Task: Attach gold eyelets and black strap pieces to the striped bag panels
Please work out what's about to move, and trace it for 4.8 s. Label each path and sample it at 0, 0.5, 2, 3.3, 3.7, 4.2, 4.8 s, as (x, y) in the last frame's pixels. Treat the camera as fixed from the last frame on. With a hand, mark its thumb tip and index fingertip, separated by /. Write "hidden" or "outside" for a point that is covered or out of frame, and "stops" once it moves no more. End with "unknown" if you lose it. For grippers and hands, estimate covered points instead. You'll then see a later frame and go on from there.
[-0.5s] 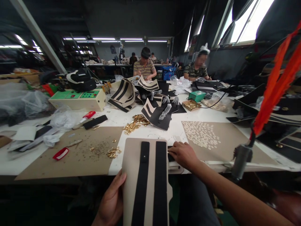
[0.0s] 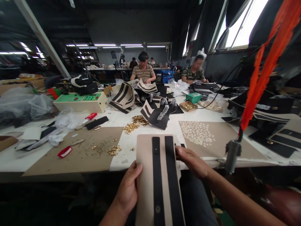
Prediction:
beige and black striped bag panel: (159, 182) (173, 182) (169, 167) (171, 167) (169, 167) (170, 173) (168, 174)
left hand: (143, 166)/(145, 159) (170, 174)/(170, 175) (162, 146)/(163, 146) (165, 149)/(165, 145) (165, 150)/(165, 145) (166, 153)/(165, 147) (167, 153)/(165, 147)
right hand: (175, 150)/(167, 147) (177, 177)/(173, 175) (169, 147)/(172, 150) (203, 144)/(202, 144) (203, 145)/(204, 148) (200, 145)/(200, 149) (165, 147)/(166, 150)

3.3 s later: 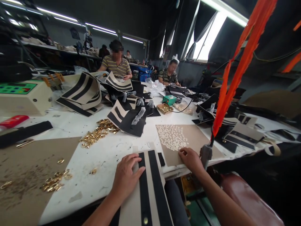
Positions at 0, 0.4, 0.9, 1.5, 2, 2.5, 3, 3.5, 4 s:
beige and black striped bag panel: (148, 191) (145, 191) (146, 202) (144, 204) (147, 203) (145, 201) (146, 200) (142, 199) (142, 195)
grey electric screwdriver on orange strap: (205, 156) (205, 156) (205, 156) (205, 156) (205, 156) (188, 150) (162, 140) (153, 140) (149, 141)
right hand: (181, 152)/(180, 152) (180, 154)/(181, 156) (178, 154)/(178, 157) (141, 163)/(142, 167) (151, 160)/(151, 159) unknown

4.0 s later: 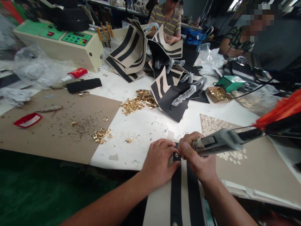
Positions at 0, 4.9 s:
beige and black striped bag panel: (175, 191) (165, 97)
grey electric screwdriver on orange strap: (216, 143) (264, 194)
left hand: (180, 162)/(180, 155) (98, 195)/(107, 180)
right hand: (180, 143)/(186, 150) (149, 145)/(146, 144)

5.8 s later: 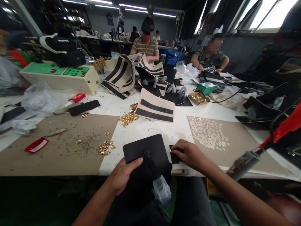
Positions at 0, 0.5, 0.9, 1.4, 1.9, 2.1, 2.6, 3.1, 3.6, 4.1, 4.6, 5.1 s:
beige and black striped bag panel with wrapped handle: (148, 166) (147, 167) (147, 168) (157, 198) outside outside (184, 192) (182, 183) (181, 178) (181, 181) (177, 174) (178, 178)
gold eyelet: (171, 151) (171, 152) (171, 152) (176, 157) (176, 157) (176, 157) hidden hidden hidden hidden hidden hidden
left hand: (142, 159)/(144, 151) (142, 159)/(144, 153) (142, 161)/(144, 153) (156, 196)/(154, 180) outside/(186, 207) (182, 219)/(167, 183) (176, 156)/(175, 153) (173, 150)/(172, 151) (171, 149)/(172, 148) (171, 149)/(174, 138) (171, 153)/(173, 147) (171, 153)/(174, 148)
right hand: (174, 151)/(172, 153) (174, 152)/(171, 153) (175, 154)/(172, 153) (187, 204)/(181, 174) outside outside (181, 156)/(179, 155) (178, 152)/(178, 153) (178, 151)/(179, 152) (177, 150)/(178, 147) (201, 143)/(199, 139) (199, 147)/(198, 148)

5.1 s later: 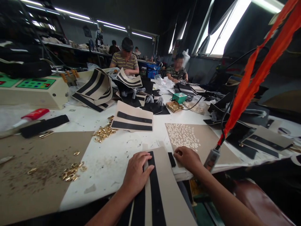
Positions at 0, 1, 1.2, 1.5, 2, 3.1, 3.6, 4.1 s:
beige and black striped bag panel with wrapped handle: (158, 190) (159, 201) (159, 201) (161, 203) (160, 202) (155, 194) stops
grey electric screwdriver on orange strap: (211, 161) (211, 161) (211, 161) (211, 161) (208, 170) (168, 139) hidden hidden
right hand: (176, 153)/(176, 154) (151, 162)/(152, 166) (153, 162)/(154, 165) (154, 159)/(153, 158) (203, 165)/(206, 162) (154, 143)/(157, 140) unknown

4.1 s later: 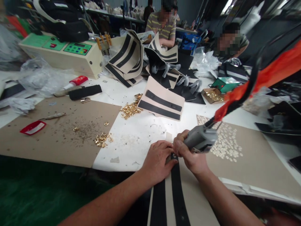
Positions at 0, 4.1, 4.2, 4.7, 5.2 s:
beige and black striped bag panel with wrapped handle: (176, 193) hidden (148, 152) stops

